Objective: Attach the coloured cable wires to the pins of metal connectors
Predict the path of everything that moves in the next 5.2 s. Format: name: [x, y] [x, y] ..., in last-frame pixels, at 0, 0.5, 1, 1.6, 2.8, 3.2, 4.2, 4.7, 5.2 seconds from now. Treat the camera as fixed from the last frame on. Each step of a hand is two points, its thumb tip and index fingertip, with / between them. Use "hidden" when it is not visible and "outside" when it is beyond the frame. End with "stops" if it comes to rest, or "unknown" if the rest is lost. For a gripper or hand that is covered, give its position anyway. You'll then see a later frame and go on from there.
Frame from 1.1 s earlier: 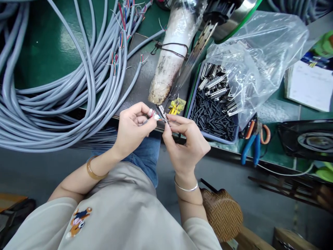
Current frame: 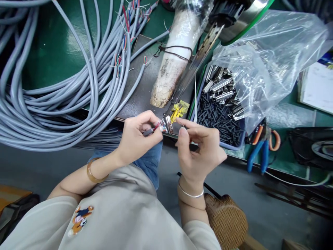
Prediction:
grey cable with coloured wires: [150, 131] [152, 133] [152, 140] [151, 131] [156, 116] [154, 118] [153, 134] [143, 148] [152, 149]
metal D-sub connector: [168, 125] [167, 136] [165, 142] [162, 130] [167, 116] [166, 115] [168, 130] [165, 143] [169, 148]
thin silver solder wire: [196, 101] [196, 113] [195, 127] [194, 129] hidden hidden [203, 118] [188, 123] [185, 126]
left hand: [162, 130]/[157, 132] [158, 136]/[152, 128] [162, 144]/[154, 142] [157, 136]/[148, 133] [156, 119]/[157, 125] [157, 121]/[156, 127] [157, 135]/[157, 141] [154, 150]/[160, 150] [154, 155]/[153, 158]
right hand: [176, 131]/[177, 134] [163, 148]/[165, 154] [169, 151]/[166, 151] [202, 159]/[225, 159] [168, 128]/[169, 133] [167, 127]/[167, 132] [187, 146]/[181, 146] [170, 146]/[172, 152] [172, 149]/[176, 158]

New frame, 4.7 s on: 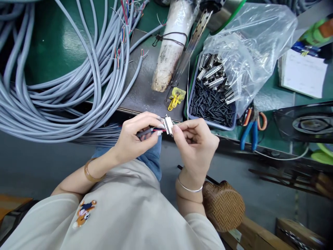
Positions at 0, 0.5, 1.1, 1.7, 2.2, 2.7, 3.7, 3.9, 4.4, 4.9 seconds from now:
grey cable with coloured wires: [149, 131] [157, 131] [149, 130] [162, 136] [160, 125] [162, 124] [158, 129] [160, 125] [156, 126] [153, 116]
metal D-sub connector: [168, 125] [173, 128] [171, 127] [179, 135] [170, 126] [171, 124] [173, 125] [173, 125] [169, 120] [164, 110]
thin silver solder wire: [188, 104] [186, 106] [196, 106] [203, 87] [202, 81] [202, 75] [178, 102] [186, 98] [179, 96] [188, 100]
small black sleeve tube: hidden hidden hidden hidden [212, 104] [214, 99] [163, 126] [159, 117] hidden hidden
left hand: [159, 132]/[164, 131] [160, 135]/[159, 139] [155, 131]/[161, 130] [164, 139]/[162, 131] [166, 125]/[161, 125] [168, 125]/[161, 125] [166, 138]/[163, 126] [167, 126]/[162, 120] [166, 131]/[163, 133] [164, 118]/[158, 119]
right hand: [173, 127]/[176, 132] [175, 129]/[179, 136] [194, 127]/[192, 127] [207, 108]/[204, 110] [208, 104]/[207, 106] [213, 102]/[212, 104] [166, 127]/[163, 132] [176, 119]/[174, 114] [171, 122]/[165, 112] [207, 119]/[216, 109]

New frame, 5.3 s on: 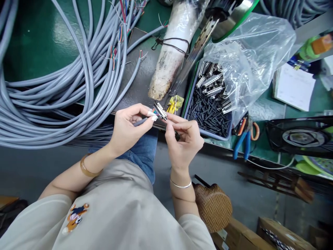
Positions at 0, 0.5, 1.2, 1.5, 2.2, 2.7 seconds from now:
grey cable with coloured wires: [143, 121] [145, 115] [145, 115] [145, 114] [145, 117] [144, 125]
metal D-sub connector: [161, 111] [166, 108] [165, 107] [166, 105] [163, 108] [161, 115]
left hand: [156, 119]/[154, 119] [158, 112]/[156, 114] [157, 112]/[155, 115] [158, 112]/[157, 114] [156, 115]/[156, 117] [158, 121]/[156, 122]
right hand: [167, 125]/[170, 128] [170, 118]/[175, 121] [167, 116]/[169, 119] [166, 113]/[166, 116] [164, 117]/[164, 119] [168, 123]/[168, 123]

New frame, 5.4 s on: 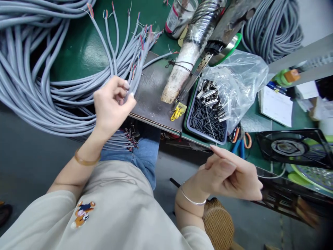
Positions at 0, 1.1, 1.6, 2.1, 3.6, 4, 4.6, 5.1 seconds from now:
grey cable with coloured wires: [126, 96] [156, 126] [163, 129] [162, 125] [165, 130] [162, 128] [166, 125] [166, 128]
thin silver solder wire: hidden [181, 115] [184, 109] [184, 110] [184, 110] [186, 114] [190, 111] [185, 109]
left hand: [133, 99]/[133, 93] [160, 131]/[159, 123] [166, 135]/[163, 131] [165, 128]/[161, 126] [169, 134]/[165, 131] [167, 129]/[169, 127] [173, 125]/[167, 133] [173, 130]/[167, 135]

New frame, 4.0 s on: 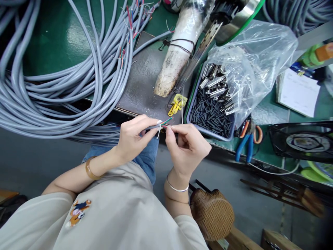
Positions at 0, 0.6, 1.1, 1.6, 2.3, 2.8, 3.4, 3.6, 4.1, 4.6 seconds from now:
grey cable with coloured wires: [153, 127] [157, 124] [158, 127] [159, 127] [159, 129] [157, 128] [154, 129] [146, 131] [148, 133] [155, 129]
thin silver solder wire: [182, 110] [186, 105] [182, 102] [183, 103] [182, 104] [184, 101] [185, 114] [179, 118] [180, 119] [179, 107]
left hand: [160, 127]/[163, 125] [166, 123]/[161, 132] [166, 129]/[160, 134] [169, 132]/[159, 134] [169, 135]/[161, 137] [160, 129]/[157, 138] [158, 129]/[153, 135] [150, 131]/[148, 139] [151, 133]/[147, 139] [159, 129]/[154, 134]
right hand: [168, 127]/[165, 130] [184, 128]/[179, 127] [166, 123]/[163, 126] [167, 125]/[164, 127] [168, 125]/[164, 126] [165, 125]/[163, 128] [159, 137]/[155, 135] [151, 144]/[144, 140] [148, 144]/[146, 141] [164, 129]/[162, 131]

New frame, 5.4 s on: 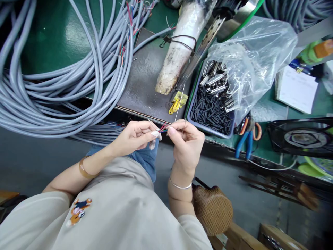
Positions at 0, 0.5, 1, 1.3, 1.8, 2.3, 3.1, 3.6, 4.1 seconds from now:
grey cable with coloured wires: [158, 132] [156, 135] [155, 137] [149, 137] [152, 132] [154, 128] [146, 133] [152, 164] [137, 131]
thin silver solder wire: [180, 104] [179, 104] [178, 105] [178, 106] [178, 106] [181, 107] [187, 113] [204, 112] [201, 75]
left hand: [165, 135]/[158, 138] [160, 139]/[155, 146] [160, 139]/[154, 147] [166, 142]/[162, 133] [162, 132]/[160, 137] [164, 131]/[157, 132] [157, 131]/[157, 137] [158, 182]/[151, 174] [144, 131]/[138, 130]
right hand: [166, 127]/[165, 130] [163, 129]/[163, 130] [163, 130]/[164, 134] [164, 130]/[165, 134] [164, 129]/[163, 133] [162, 129]/[162, 136] [179, 132]/[174, 136] [196, 143]/[201, 147] [218, 93]/[213, 93]

